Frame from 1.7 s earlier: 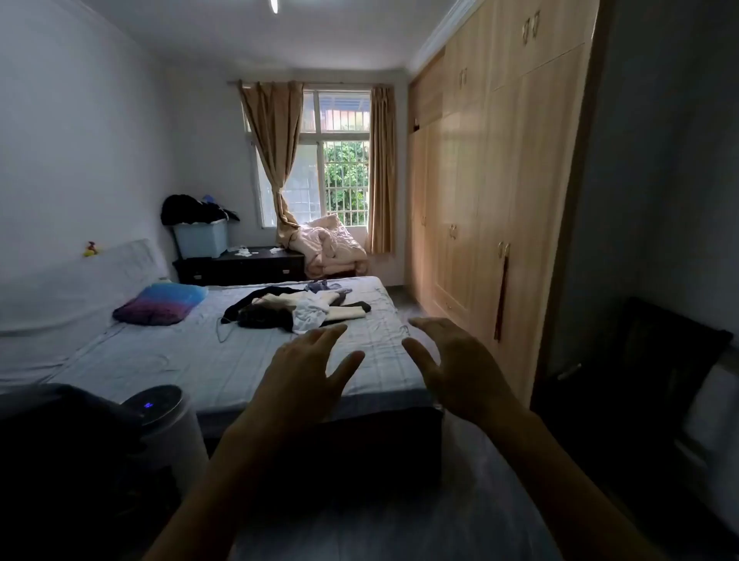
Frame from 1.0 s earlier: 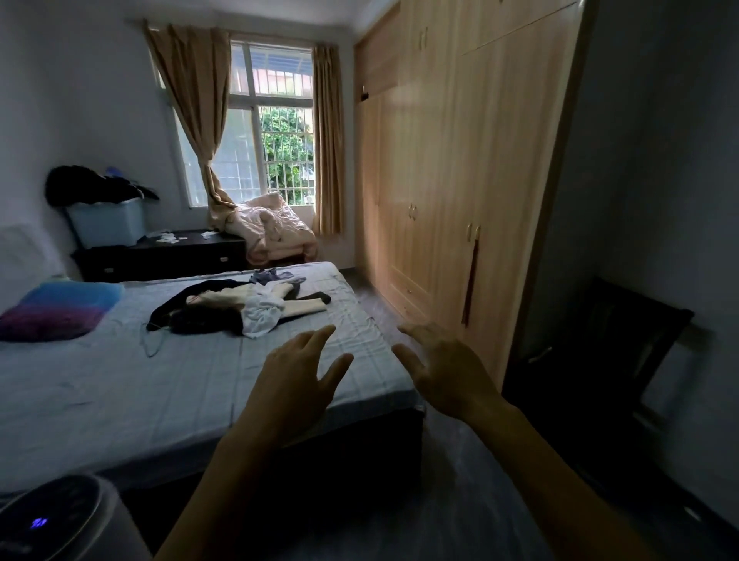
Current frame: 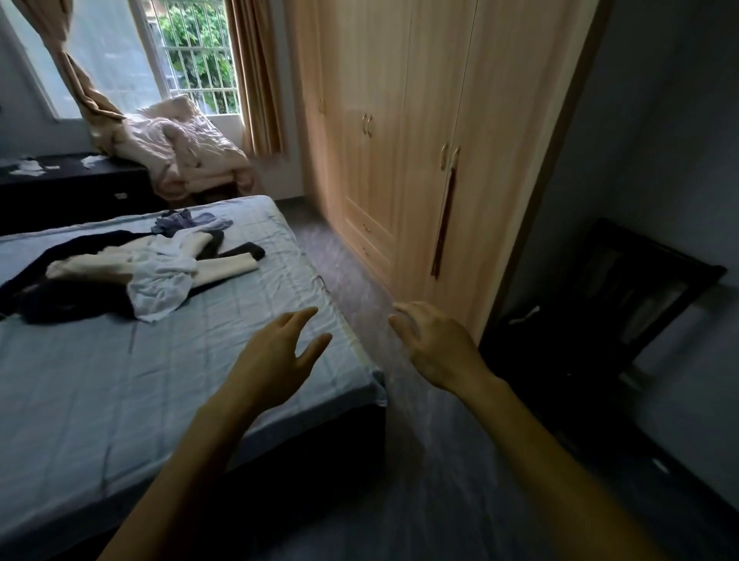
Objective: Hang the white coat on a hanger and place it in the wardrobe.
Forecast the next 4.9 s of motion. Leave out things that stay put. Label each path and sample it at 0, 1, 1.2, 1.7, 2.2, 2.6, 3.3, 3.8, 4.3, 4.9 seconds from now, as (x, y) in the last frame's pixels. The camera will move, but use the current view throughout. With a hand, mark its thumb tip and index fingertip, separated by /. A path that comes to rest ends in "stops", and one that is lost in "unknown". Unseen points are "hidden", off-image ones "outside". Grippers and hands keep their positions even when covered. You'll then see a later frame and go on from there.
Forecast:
left hand: (333, 331)/(319, 302) (399, 219)/(390, 213) (404, 203)/(393, 201) (371, 190)/(360, 191) (337, 174)/(326, 174) (324, 160)/(312, 162) (275, 166)/(264, 170) (239, 169)/(229, 174) (204, 168)/(193, 174) (143, 218)/(134, 225)
right hand: (392, 313)/(393, 301) (418, 217)/(418, 214) (422, 204)/(419, 201) (382, 191)/(379, 190) (344, 172)/(340, 173) (324, 160)/(317, 161) (278, 159)/(271, 161) (237, 166)/(230, 170) (200, 168)/(192, 173) (157, 211)/(149, 216)

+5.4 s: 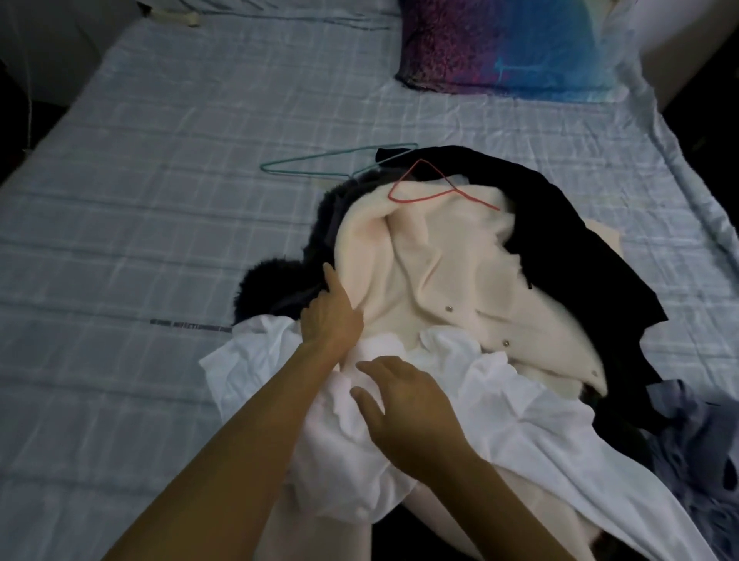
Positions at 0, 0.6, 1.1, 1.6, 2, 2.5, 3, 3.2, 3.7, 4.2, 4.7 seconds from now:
white coat: (445, 289) (453, 289) (419, 429) hidden outside (413, 426) (416, 413) (412, 410) (405, 435) outside hidden
red wire hanger: (433, 187) (433, 187) (433, 187) (433, 187) (433, 187) (433, 187) (433, 187) (449, 197) (463, 191) (464, 58) hidden
left hand: (357, 308)/(327, 269) (339, 294)/(346, 282) (222, 199)/(337, 40) unknown
right hand: (354, 381)/(354, 357) (339, 383)/(343, 360) unknown

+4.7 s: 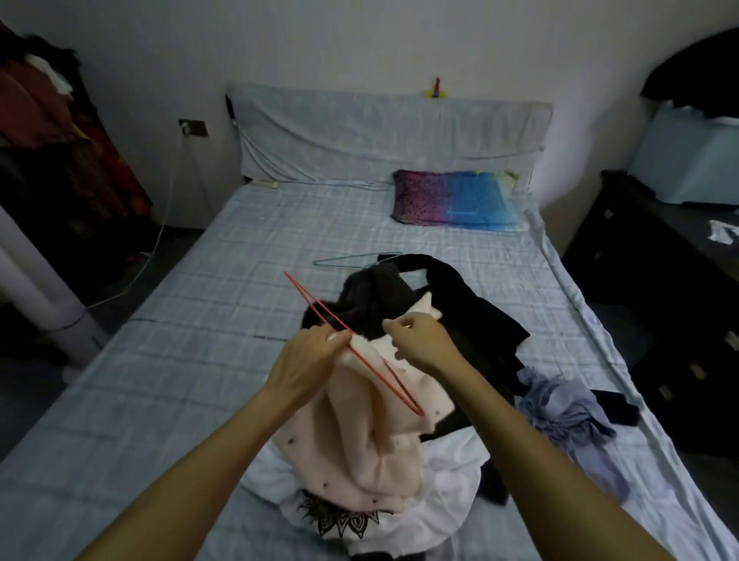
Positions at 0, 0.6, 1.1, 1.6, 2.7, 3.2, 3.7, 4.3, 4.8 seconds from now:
white coat: (364, 422) (331, 501) (341, 482) (351, 424) (386, 416) (374, 402) (375, 399) (400, 393) (397, 397)
red wire hanger: (364, 345) (330, 416) (404, 351) (444, 292) (484, 307) (480, 348) (468, 361) (459, 328) (447, 320)
left hand: (335, 345)/(342, 335) (300, 430)/(321, 415) (284, 386)/(276, 315) (361, 234)/(362, 201) (377, 278)/(380, 267) (361, 249)/(362, 250) (371, 252)/(376, 249) (419, 280)/(423, 269) (428, 290)/(414, 252)
right hand: (387, 320)/(400, 350) (349, 376)/(339, 402) (426, 304)/(416, 316) (399, 272)/(430, 248) (501, 272)/(481, 287) (516, 314)/(493, 330) (485, 322)/(470, 345) (475, 277)/(462, 289) (435, 273)/(430, 274)

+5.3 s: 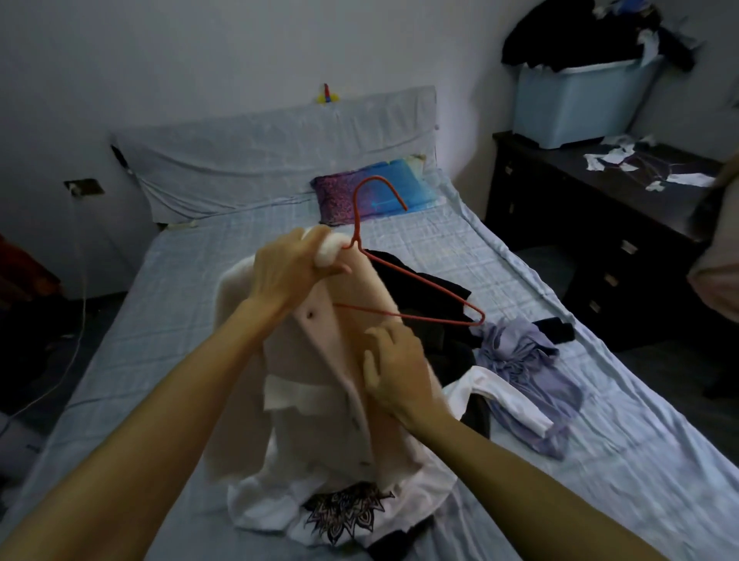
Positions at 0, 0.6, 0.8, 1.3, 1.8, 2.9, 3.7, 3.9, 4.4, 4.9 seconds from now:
white coat: (323, 370) (315, 379) (321, 380) (327, 342) (345, 323) (374, 288) (390, 307) (386, 314) (476, 367) outside
red wire hanger: (367, 281) (323, 291) (316, 304) (303, 250) (333, 208) (341, 154) (384, 178) (394, 179) (564, 243) outside
left hand: (349, 268)/(326, 238) (295, 274)/(271, 254) (275, 294)/(258, 265) (237, 234)/(233, 220) (313, 174)/(287, 174) (238, 158)/(236, 145) (348, 152)/(326, 172) (357, 152)/(328, 173) (510, 213)/(466, 231) outside
right hand: (371, 354)/(368, 335) (419, 352)/(413, 341) (438, 306)/(426, 291) (419, 200)/(411, 174) (360, 220)/(374, 208) (449, 131)/(446, 143) (496, 161)/(473, 142) (520, 158)/(503, 133) (694, 231)/(675, 207) unknown

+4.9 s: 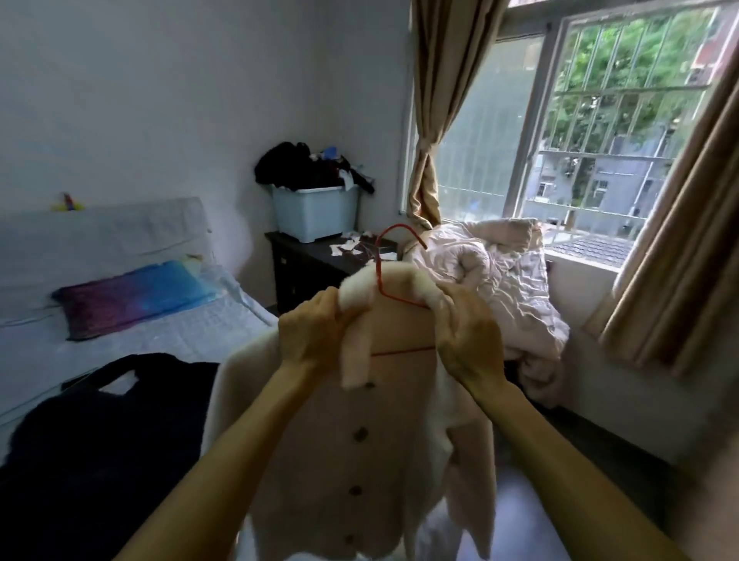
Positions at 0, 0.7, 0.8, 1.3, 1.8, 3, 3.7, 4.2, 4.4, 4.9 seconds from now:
white coat: (358, 422) (552, 385) (555, 373) (563, 331) (615, 313) (669, 300) (710, 316) (682, 306) (666, 301) (620, 296)
red wire hanger: (387, 318) (578, 305) (585, 302) (610, 286) (656, 274) (726, 287) outside outside (716, 299) (663, 293)
left hand: (365, 300)/(340, 310) (557, 282)/(538, 287) unknown
right hand: (443, 300)/(438, 284) (635, 305)/(632, 290) unknown

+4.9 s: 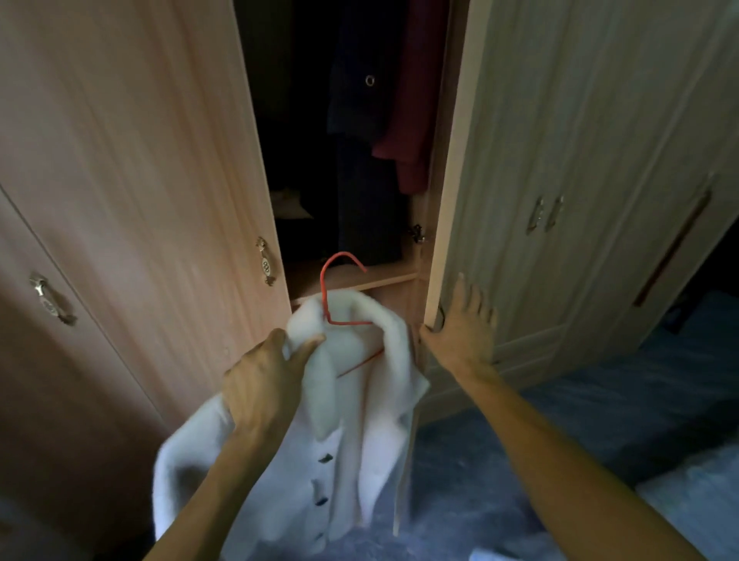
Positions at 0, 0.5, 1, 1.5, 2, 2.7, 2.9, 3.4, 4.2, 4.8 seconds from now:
white coat: (312, 434) (428, 424) (426, 421) (266, 421) (191, 378) (241, 327) (249, 344) (210, 509) outside (69, 417)
red wire hanger: (337, 340) (434, 320) (418, 309) (253, 305) (185, 280) (224, 256) (229, 267) (179, 381) outside outside
wooden wardrobe door, handle on left edge: (448, 243) (509, 222) (434, 260) stops
wooden wardrobe door, handle on right edge: (156, 226) (156, 226) (156, 226) (156, 226) (154, 182) (159, 178) (157, 171) (107, 179) outside outside
left hand: (321, 336)/(286, 354) (420, 310)/(375, 321) (404, 298)/(358, 312) (223, 297)/(190, 331) (152, 268)/(121, 304) (202, 249)/(171, 285) (211, 260)/(178, 293) (134, 385)/(91, 424) outside outside
right hand: (418, 321)/(465, 277) (515, 321)/(565, 284) (475, 287)/(479, 263) (320, 230)/(325, 215) (245, 194)/(260, 180) (245, 184)/(263, 170) (240, 191)/(262, 173) (196, 251)/(227, 214) outside (98, 151)/(98, 108)

